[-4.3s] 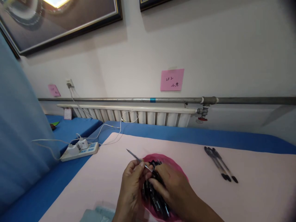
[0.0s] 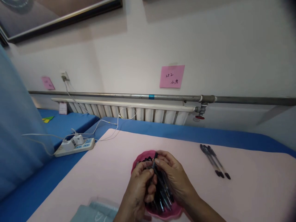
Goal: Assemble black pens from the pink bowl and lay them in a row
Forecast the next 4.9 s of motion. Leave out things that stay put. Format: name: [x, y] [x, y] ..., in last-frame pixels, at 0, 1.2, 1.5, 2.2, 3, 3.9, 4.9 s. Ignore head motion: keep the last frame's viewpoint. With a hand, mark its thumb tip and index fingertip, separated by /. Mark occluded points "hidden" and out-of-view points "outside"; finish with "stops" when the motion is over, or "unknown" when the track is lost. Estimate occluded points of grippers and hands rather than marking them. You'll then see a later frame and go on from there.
black pen with clear barrel: [151, 172] [138, 169] [141, 167] [128, 171] [131, 175] [149, 178] [150, 171]
black rubber pen grip: [156, 157] [133, 159] [138, 158] [125, 155] [131, 157] hidden hidden
left hand: [155, 168]/[153, 163] [132, 151]/[134, 150] [137, 153]/[140, 154] [126, 153]/[129, 151] [133, 155]/[135, 155] [154, 165]/[155, 172] [156, 169]/[154, 171]
right hand: [155, 157]/[156, 152] [138, 183]/[143, 192] [140, 181]/[145, 189] [159, 161]/[157, 165] [148, 177]/[147, 183] [155, 157]/[155, 158] [153, 159]/[151, 160]

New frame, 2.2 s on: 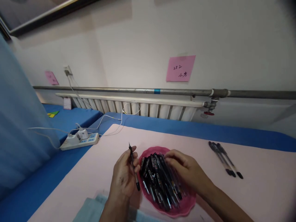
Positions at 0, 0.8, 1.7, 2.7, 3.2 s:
black pen with clear barrel: [134, 167] [138, 171] [157, 175] [158, 168] [154, 161]
black rubber pen grip: [131, 151] [137, 153] hidden hidden hidden
left hand: [131, 149]/[135, 147] [139, 151]/[142, 151] [162, 162]/[163, 169] [165, 166]/[162, 168] [159, 160]/[158, 163]
right hand: [167, 158]/[165, 162] [155, 174]/[153, 179] [164, 154]/[163, 154] [162, 156]/[159, 156] [164, 156]/[157, 153]

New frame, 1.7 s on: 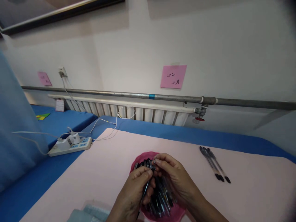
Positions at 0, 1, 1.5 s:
black pen with clear barrel: [148, 181] [149, 174] [146, 167]
left hand: [154, 168]/[154, 175] [156, 173]/[153, 174] [151, 166]/[149, 169]
right hand: [155, 160]/[155, 160] [153, 162]/[151, 162] [155, 162]/[148, 159]

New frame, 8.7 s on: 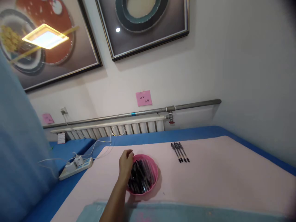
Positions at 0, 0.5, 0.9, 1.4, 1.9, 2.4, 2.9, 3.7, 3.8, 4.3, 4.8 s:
black pen with clear barrel: hidden hidden hidden [143, 166] [140, 162] [136, 163] [136, 163] [137, 164] [136, 164] [136, 165] [135, 161]
thin pen refill: hidden hidden hidden [131, 159] [127, 159] [119, 156] [119, 156] [120, 157] [120, 157] [120, 157] hidden
left hand: [131, 153]/[132, 151] [135, 163]/[137, 163] [140, 167]/[139, 166] [133, 160]/[133, 163] [125, 155]/[123, 154] [119, 153]/[117, 152] [119, 153]/[116, 152] [120, 154]/[117, 152] [120, 154]/[117, 152] [120, 154]/[117, 153] [127, 154]/[129, 153]

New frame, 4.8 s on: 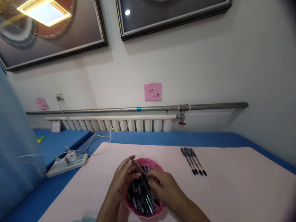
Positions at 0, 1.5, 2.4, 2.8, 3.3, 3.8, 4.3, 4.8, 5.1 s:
black pen with clear barrel: [141, 169] [146, 175] [154, 181] [153, 182] [152, 184] [118, 163] [119, 163] stops
black rubber pen grip: hidden [158, 165] [160, 163] [159, 165] [156, 166] [116, 152] [118, 152] stops
left hand: [132, 160]/[133, 157] [148, 174]/[150, 173] [154, 184]/[153, 188] [156, 181]/[154, 187] [156, 178]/[155, 182] [120, 160]/[122, 160] [121, 160]/[122, 160] [123, 161]/[124, 160] [124, 161]/[125, 161]
right hand: [152, 182]/[146, 181] [160, 162]/[157, 163] [161, 161]/[159, 159] [159, 164]/[158, 159] [155, 168]/[155, 163] [155, 169]/[151, 171] [149, 190]/[143, 195] [143, 202]/[136, 202] [150, 195]/[139, 196]

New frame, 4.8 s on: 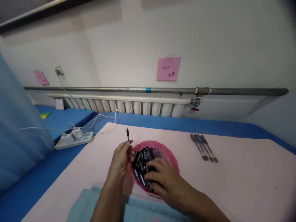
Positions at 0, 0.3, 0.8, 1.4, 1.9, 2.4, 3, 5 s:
black pen with clear barrel: [129, 144] [130, 143] [131, 144] [133, 144] [134, 144] [136, 140] [149, 147] [149, 148]
black rubber pen grip: [128, 133] [129, 132] [131, 133] [132, 133] [131, 133] [127, 132] [136, 144] [137, 142]
left hand: [132, 141]/[132, 141] [133, 142]/[133, 141] [135, 142]/[135, 142] [136, 143]/[137, 142] [137, 142]/[136, 142] [137, 139]/[136, 138] [149, 144]/[151, 147] [153, 145]/[150, 149]
right hand: [153, 182]/[145, 180] [160, 176]/[148, 175] [155, 178]/[148, 179] [153, 182]/[152, 186] [156, 180]/[152, 182] [160, 154]/[156, 151] [164, 151]/[164, 150] unknown

